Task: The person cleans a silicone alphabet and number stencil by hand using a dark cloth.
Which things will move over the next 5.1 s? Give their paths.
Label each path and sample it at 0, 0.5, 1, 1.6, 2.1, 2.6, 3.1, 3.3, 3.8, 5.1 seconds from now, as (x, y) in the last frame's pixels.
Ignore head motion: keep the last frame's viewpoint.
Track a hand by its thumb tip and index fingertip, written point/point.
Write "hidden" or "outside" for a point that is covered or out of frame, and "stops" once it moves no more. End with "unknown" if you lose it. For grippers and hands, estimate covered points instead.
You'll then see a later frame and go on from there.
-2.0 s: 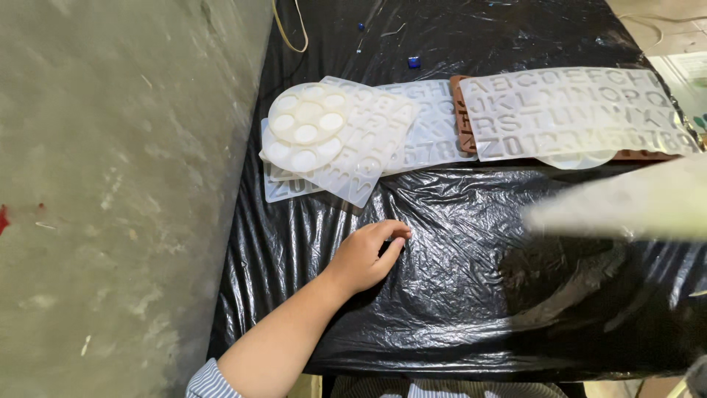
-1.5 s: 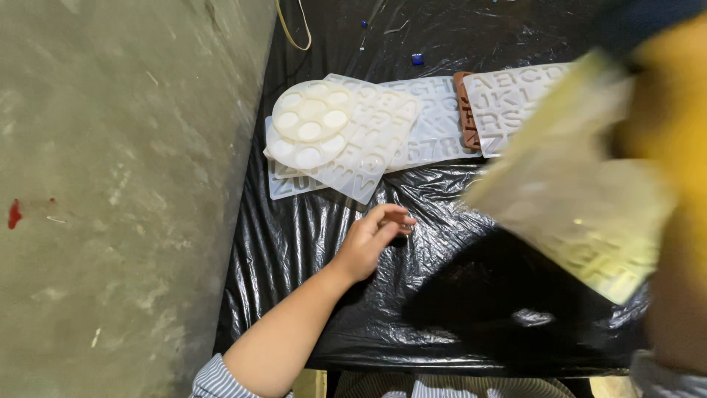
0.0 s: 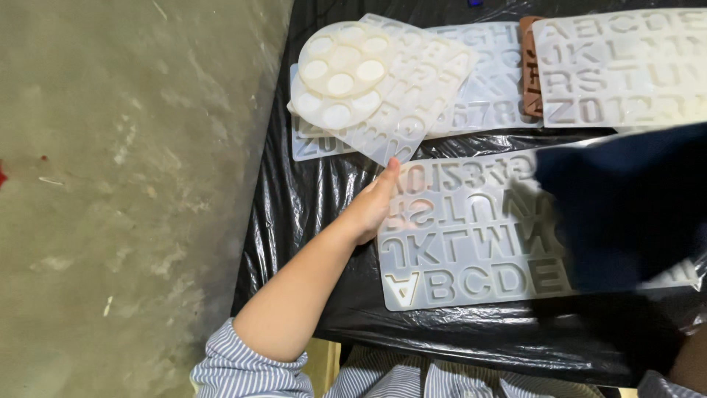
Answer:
dark navy cloth: (624, 210) (527, 247) (525, 261) (537, 249) (535, 249) (530, 259) (530, 255) (531, 254) (526, 255) (524, 259)
left hand: (394, 159)/(412, 169) (402, 166)/(409, 171) (404, 183)/(389, 164) (417, 305)/(391, 286) (412, 306)/(380, 267) (408, 305)/(367, 254) (406, 302)/(368, 255) (402, 299)/(368, 264) (403, 296)/(359, 273) (398, 298)/(345, 259)
right hand: (580, 157)/(573, 142) (427, 288)/(415, 275) (417, 299)/(410, 288) (457, 238)/(445, 234) (451, 239)/(440, 238) (429, 270)/(414, 271) (431, 262)/(416, 260) (432, 260)/(416, 260) (429, 285)/(429, 286) (419, 302)/(415, 292)

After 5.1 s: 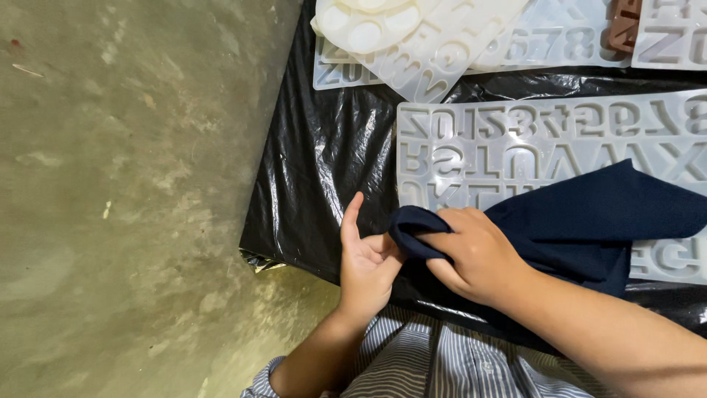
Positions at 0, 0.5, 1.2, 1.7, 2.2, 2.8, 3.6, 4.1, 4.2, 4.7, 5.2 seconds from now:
dark navy cloth: (558, 224) (560, 220) (551, 220) (555, 225) (553, 221) (563, 217) (572, 217) (561, 218) stops
left hand: (405, 247)/(356, 200) (405, 245)/(362, 190) (407, 245)/(371, 198) (395, 232)/(370, 187) (393, 228)/(371, 185) (389, 227)/(378, 206) (391, 225)/(376, 211) stops
right hand: (424, 254)/(424, 243) (469, 226)/(464, 233) (433, 237)/(411, 235) (424, 276)/(435, 266) (443, 246)/(449, 248) (460, 223)/(443, 227) (474, 203)/(456, 211) (453, 220)/(433, 218) (448, 225)/(434, 223) (440, 250)/(436, 256) (438, 248)/(441, 248)

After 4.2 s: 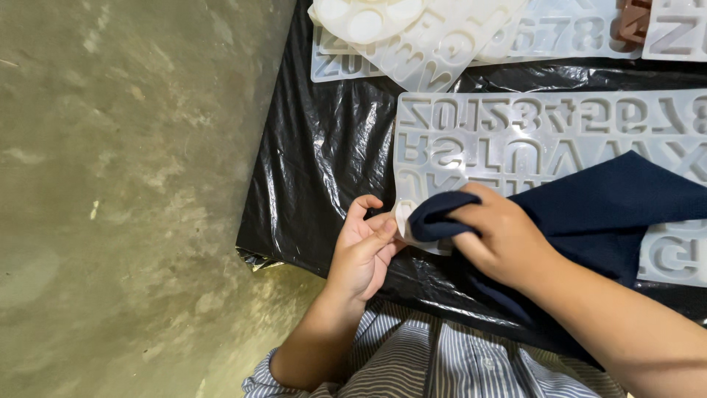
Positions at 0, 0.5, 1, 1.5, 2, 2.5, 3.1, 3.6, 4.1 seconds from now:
dark navy cloth: (567, 213) (563, 216) (565, 214) (579, 210) (593, 210) (592, 208) (601, 218) (590, 217) (588, 217)
left hand: (392, 221)/(378, 206) (389, 222)/(375, 211) (389, 220)/(375, 207) (387, 216)/(374, 204) (406, 219)/(387, 197) (444, 242)/(409, 193) (431, 228)/(403, 188) (427, 225)/(408, 189) (423, 218)/(405, 182)
right hand: (453, 221)/(438, 219) (445, 247)/(440, 253) (442, 245)/(445, 245) (483, 191)/(476, 205) (487, 182)/(487, 208) (482, 188)/(476, 208) (489, 235)/(473, 232) (455, 263)/(463, 256) (463, 237)/(470, 238)

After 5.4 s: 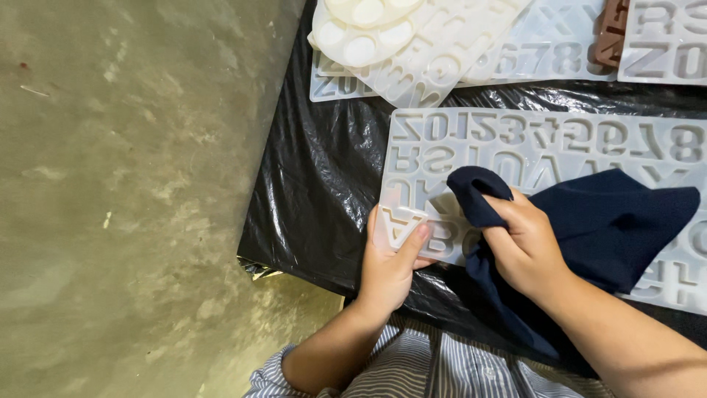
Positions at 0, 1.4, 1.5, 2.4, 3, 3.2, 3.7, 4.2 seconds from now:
dark navy cloth: (574, 230) (560, 229) (562, 229) (560, 232) (569, 229) (568, 228) (564, 227) (560, 229)
left hand: (421, 228)/(391, 198) (416, 228)/(395, 196) (416, 229)/(395, 197) (419, 223)/(397, 194) (421, 237)/(404, 213) (418, 227)/(407, 208) (420, 245)/(381, 193) (416, 246)/(372, 190)
right hand: (486, 217)/(471, 202) (448, 258)/(446, 255) (446, 259)/(448, 258) (471, 258)/(454, 264) (483, 235)/(475, 251) (475, 232)/(467, 250) (475, 231)/(460, 244) (470, 234)/(455, 249)

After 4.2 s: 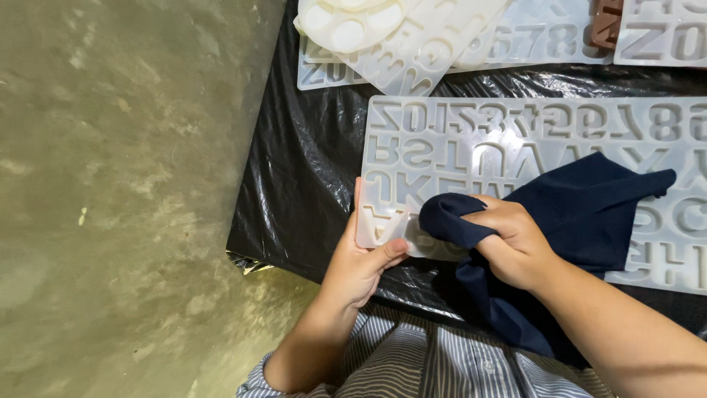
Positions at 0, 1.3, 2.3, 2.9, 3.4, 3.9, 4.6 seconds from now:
large translucent silicone alphabet and number stencil: (530, 181) (533, 180) (543, 182) (546, 181) (545, 179) stops
dark navy cloth: (555, 218) (547, 219) (582, 211) (582, 208) (583, 206) (579, 204) (572, 203)
left hand: (407, 238)/(363, 181) (410, 232)/(375, 181) (410, 228)/(392, 202) (425, 245)/(409, 207) (426, 234)/(419, 209) (414, 227)/(408, 199) (416, 230)/(410, 208)
right hand: (463, 225)/(447, 240) (439, 255)/(422, 257) (501, 196)/(498, 195) (501, 194)/(504, 193) (500, 196)/(504, 199) (499, 199)/(503, 201) (495, 204)/(497, 207)

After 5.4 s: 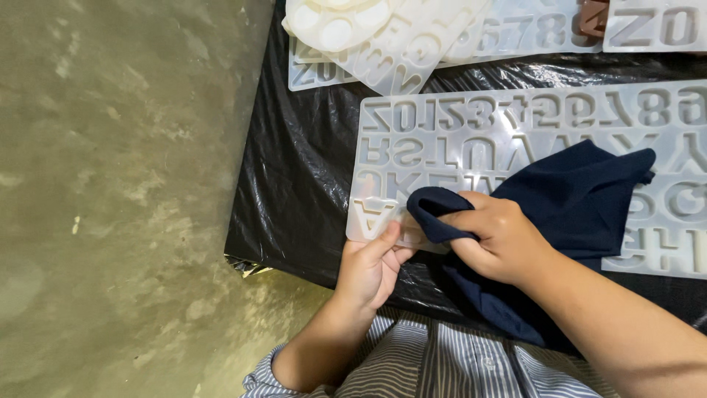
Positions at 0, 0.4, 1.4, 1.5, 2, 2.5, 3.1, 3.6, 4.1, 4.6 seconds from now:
left hand: (395, 220)/(394, 198) (393, 218)/(394, 200) (396, 218)/(396, 202) (395, 217)/(397, 201) (400, 223)/(396, 203) (424, 238)/(403, 195) (426, 243)/(407, 201) (425, 248)/(406, 207) (429, 249)/(408, 205) (434, 242)/(408, 201)
right hand: (448, 225)/(433, 232) (459, 217)/(463, 239) (455, 211)/(441, 215) (454, 222)/(443, 234) (443, 238)/(438, 243) (468, 199)/(464, 217) (446, 235)/(431, 248) (464, 203)/(467, 224) (463, 205)/(473, 228) (459, 221)/(461, 244)

